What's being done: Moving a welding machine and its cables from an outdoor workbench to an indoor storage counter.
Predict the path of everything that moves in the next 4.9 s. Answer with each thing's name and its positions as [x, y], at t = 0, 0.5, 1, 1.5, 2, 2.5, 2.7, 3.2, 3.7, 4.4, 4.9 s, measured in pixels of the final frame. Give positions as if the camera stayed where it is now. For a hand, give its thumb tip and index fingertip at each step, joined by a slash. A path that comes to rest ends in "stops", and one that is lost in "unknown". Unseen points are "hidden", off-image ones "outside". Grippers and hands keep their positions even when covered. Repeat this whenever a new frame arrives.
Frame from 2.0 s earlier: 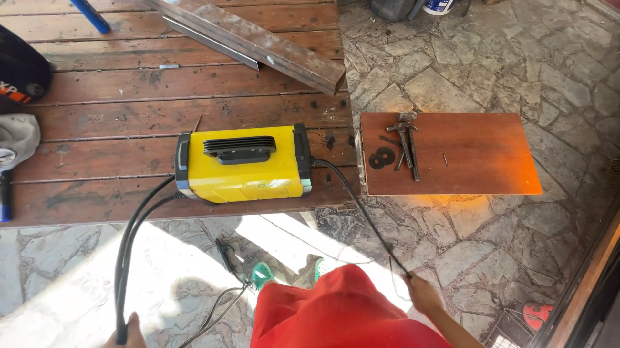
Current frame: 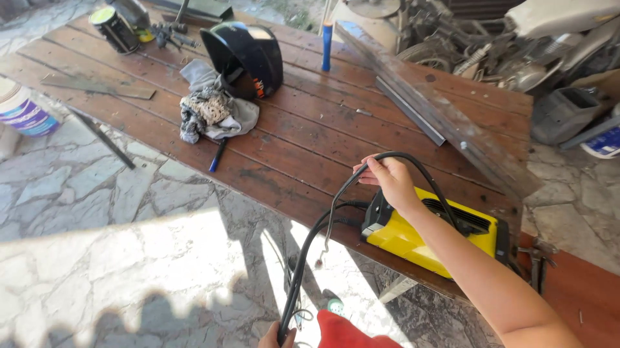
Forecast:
black welding cables with plug and clamps: [302, 261] [280, 263] [294, 274] [317, 294] [360, 283] [431, 311] [437, 317] outside outside outside outside
left hand: [296, 332]/[286, 340] [279, 284]/[283, 287] [302, 258]/[303, 281] [304, 218]/[306, 237] [312, 180]/[321, 194] [297, 210]/[300, 216] [288, 239]/[293, 245] outside/[396, 316] outside outside outside
right hand: [369, 162]/[359, 165] [309, 254]/[302, 271] [313, 253]/[306, 271] [324, 338]/outside outside outside outside outside outside outside outside

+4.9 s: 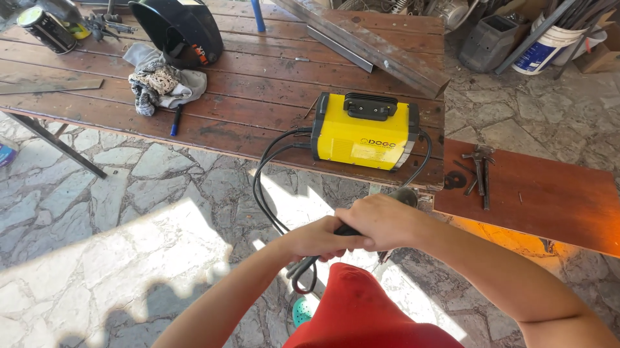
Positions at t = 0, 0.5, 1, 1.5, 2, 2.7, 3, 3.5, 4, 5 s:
black welding cables with plug and clamps: [334, 237] [320, 218] [283, 203] [286, 179] [292, 211] [175, 264] [156, 305] [199, 251] [295, 211] outside
left hand: [372, 242]/[354, 251] [346, 207]/[329, 232] [283, 191]/[275, 223] [276, 168]/[272, 192] [302, 213]/[295, 236] [215, 295]/[203, 286] [205, 325]/[189, 316] [229, 285]/[216, 275] [223, 268]/[229, 300] [302, 254]/[298, 267]
right hand: [360, 238]/[352, 228] [402, 231]/[401, 205] [334, 226]/[335, 217] [366, 208]/[369, 216] [317, 192]/[283, 205] [180, 281]/[173, 284] [166, 319]/[158, 322] [204, 269]/[191, 265] [293, 212]/[278, 196] [607, 316]/[590, 309]

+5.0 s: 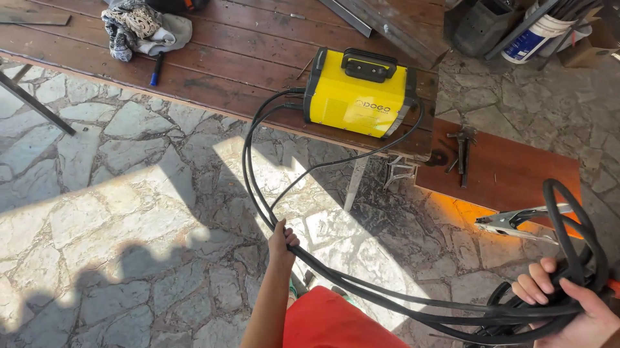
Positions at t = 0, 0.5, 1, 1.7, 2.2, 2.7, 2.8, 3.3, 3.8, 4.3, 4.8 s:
black welding cables with plug and clamps: [504, 311] [385, 285] [298, 215] [290, 212] [300, 201] [330, 174] [333, 163] [349, 92] [364, 52] [358, 65] [350, 76]
left hand: [285, 221]/[281, 232] [278, 233]/[280, 238] [300, 231]/[294, 231] [288, 219]/[286, 218] [310, 239]/[297, 215] [325, 221]/[322, 195] [308, 190]/[331, 172] [335, 83]/[369, 93] [359, 45]/[368, 56] [353, 67]/[352, 82] [363, 101]/[355, 105]
right hand: [564, 277]/[549, 272] [390, 219]/[387, 223] [286, 194]/[289, 199] [292, 187]/[279, 197] [282, 204]/[281, 196] [314, 176]/[311, 171] [317, 165]/[313, 160] [345, 106]/[343, 84] [363, 58]/[364, 43] [365, 67]/[356, 71] [355, 65]/[355, 65]

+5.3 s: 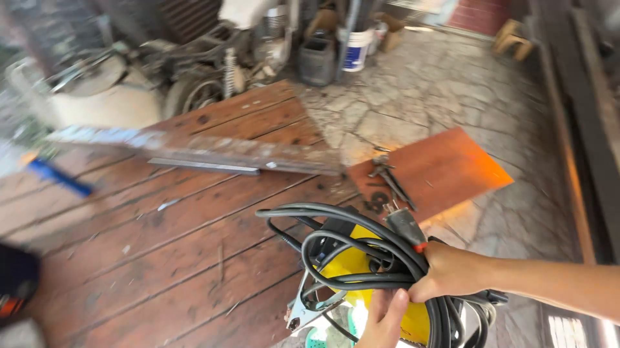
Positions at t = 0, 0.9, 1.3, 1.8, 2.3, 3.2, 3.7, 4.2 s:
yellow welding machine: [383, 285] [615, 225] outside outside outside outside outside outside
black welding cables with plug and clamps: [392, 266] outside outside outside outside outside outside outside
left hand: [404, 289]/[395, 265] outside outside outside outside outside outside outside
right hand: [412, 295]/[411, 285] outside outside outside outside outside outside outside

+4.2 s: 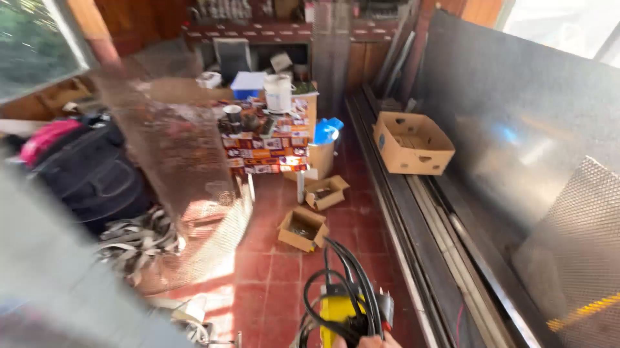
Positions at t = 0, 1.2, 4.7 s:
yellow welding machine: [344, 317] [376, 93] [289, 22]
black welding cables with plug and clamps: [358, 307] [380, 91] [291, 21]
left hand: [371, 314]/[370, 300] [386, 86]/[386, 92] [296, 21]/[294, 25]
right hand: [359, 315]/[353, 303] [379, 97]/[375, 101] [293, 20]/[291, 23]

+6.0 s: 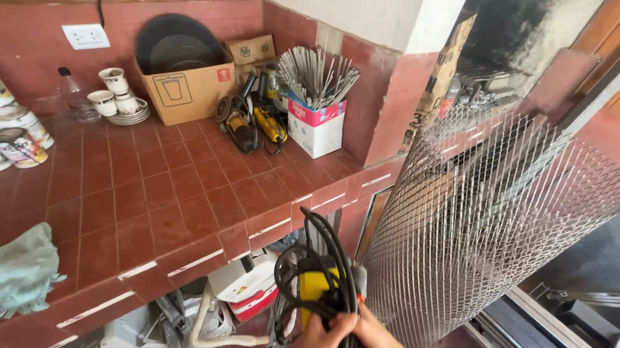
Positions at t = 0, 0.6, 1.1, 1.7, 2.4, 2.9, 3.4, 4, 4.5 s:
yellow welding machine: [325, 295] [230, 206] [189, 175] [197, 114] [205, 115] [202, 111] [207, 120] [200, 112] [198, 116]
black welding cables with plug and clamps: [334, 285] [250, 188] [198, 150] [195, 98] [204, 100] [202, 97] [203, 109] [198, 101] [195, 105]
left hand: [352, 318]/[338, 318] [245, 162]/[236, 177] [191, 121]/[194, 140] [188, 66]/[194, 87] [198, 62]/[200, 87] [195, 62]/[198, 87] [187, 95]/[187, 123] [182, 78]/[189, 112] [175, 77]/[185, 110]
right hand: [335, 320]/[329, 307] [266, 174]/[269, 185] [202, 135]/[209, 148] [181, 83]/[186, 95] [197, 86]/[200, 96] [192, 80]/[198, 93] [193, 87]/[203, 94] [203, 83]/[209, 99] [204, 88]/[211, 107]

